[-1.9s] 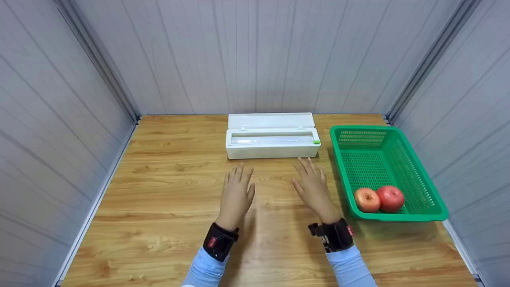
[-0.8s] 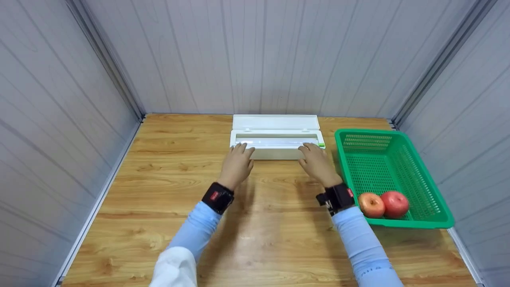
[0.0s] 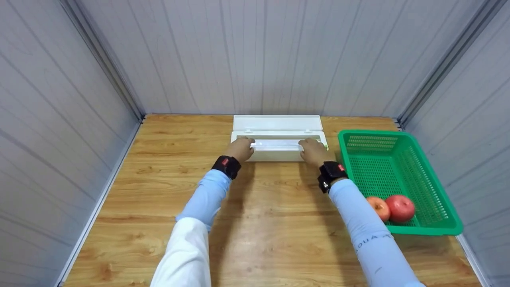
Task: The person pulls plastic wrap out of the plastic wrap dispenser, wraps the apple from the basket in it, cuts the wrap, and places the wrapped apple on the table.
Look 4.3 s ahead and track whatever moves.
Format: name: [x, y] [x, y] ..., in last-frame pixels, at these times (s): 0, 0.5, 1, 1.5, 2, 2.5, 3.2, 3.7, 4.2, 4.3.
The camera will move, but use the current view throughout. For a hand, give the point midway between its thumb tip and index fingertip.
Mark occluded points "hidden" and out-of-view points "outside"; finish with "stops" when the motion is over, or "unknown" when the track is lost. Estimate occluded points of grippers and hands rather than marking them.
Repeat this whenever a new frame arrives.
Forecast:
right hand: [298, 146] [298, 148] [298, 145] [300, 145] [300, 143] [301, 140] stops

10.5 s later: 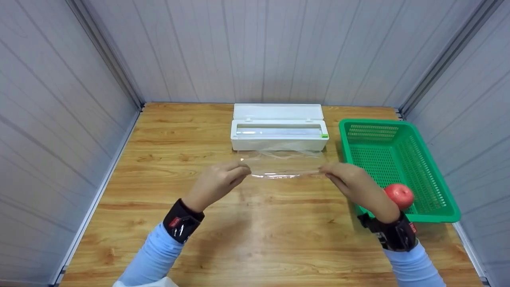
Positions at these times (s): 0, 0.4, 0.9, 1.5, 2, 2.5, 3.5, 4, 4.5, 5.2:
clear plastic wrap sheet: hidden [282, 165] [279, 172] [280, 177] [280, 178] stops

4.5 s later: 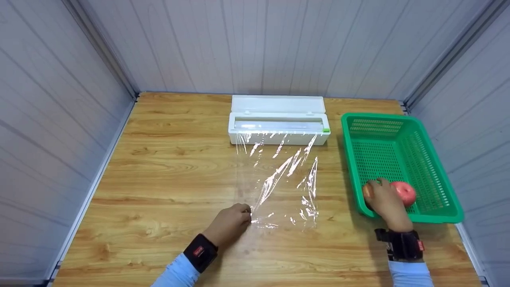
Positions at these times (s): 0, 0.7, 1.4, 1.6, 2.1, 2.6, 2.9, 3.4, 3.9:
orange-red apple: [375, 194] [375, 193] [374, 184] [367, 183] [317, 196] [280, 201] [277, 203] stops
right hand: [365, 188] [364, 185] [365, 181] [356, 180] [305, 194] [270, 202] [265, 202] [263, 200] [261, 200]

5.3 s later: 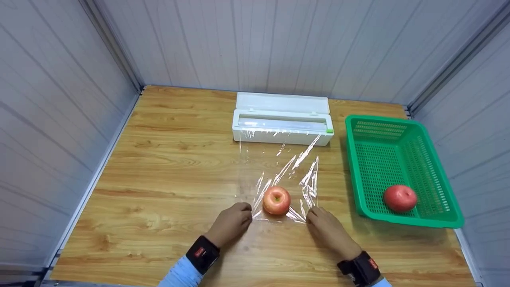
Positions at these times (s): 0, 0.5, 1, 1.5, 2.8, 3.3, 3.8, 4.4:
clear plastic wrap sheet: [280, 177] [279, 175] [280, 171] [281, 167] [282, 161] [283, 160] [284, 159] [282, 156]
orange-red apple: [277, 201] [277, 201] [277, 201] [278, 195] [277, 179] [278, 175] [278, 170] [276, 165]
left hand: [248, 217] [248, 220] [248, 213] [249, 201] [250, 173] [251, 167] [252, 162] [251, 156]
right hand: [306, 221] [308, 220] [310, 215] [311, 205] [309, 176] [309, 167] [308, 165] [304, 158]

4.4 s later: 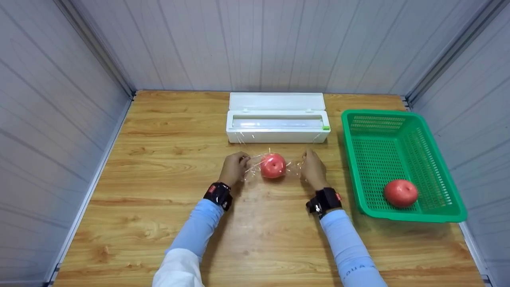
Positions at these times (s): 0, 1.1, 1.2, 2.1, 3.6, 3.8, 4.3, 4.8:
clear plastic wrap sheet: [276, 159] [274, 157] [274, 157] [257, 155] stops
left hand: [247, 157] [246, 150] [245, 150] [248, 135] [306, 120] [314, 123] [327, 126] [328, 129]
right hand: [301, 157] [300, 150] [300, 150] [319, 136] [315, 132] [317, 132] unknown

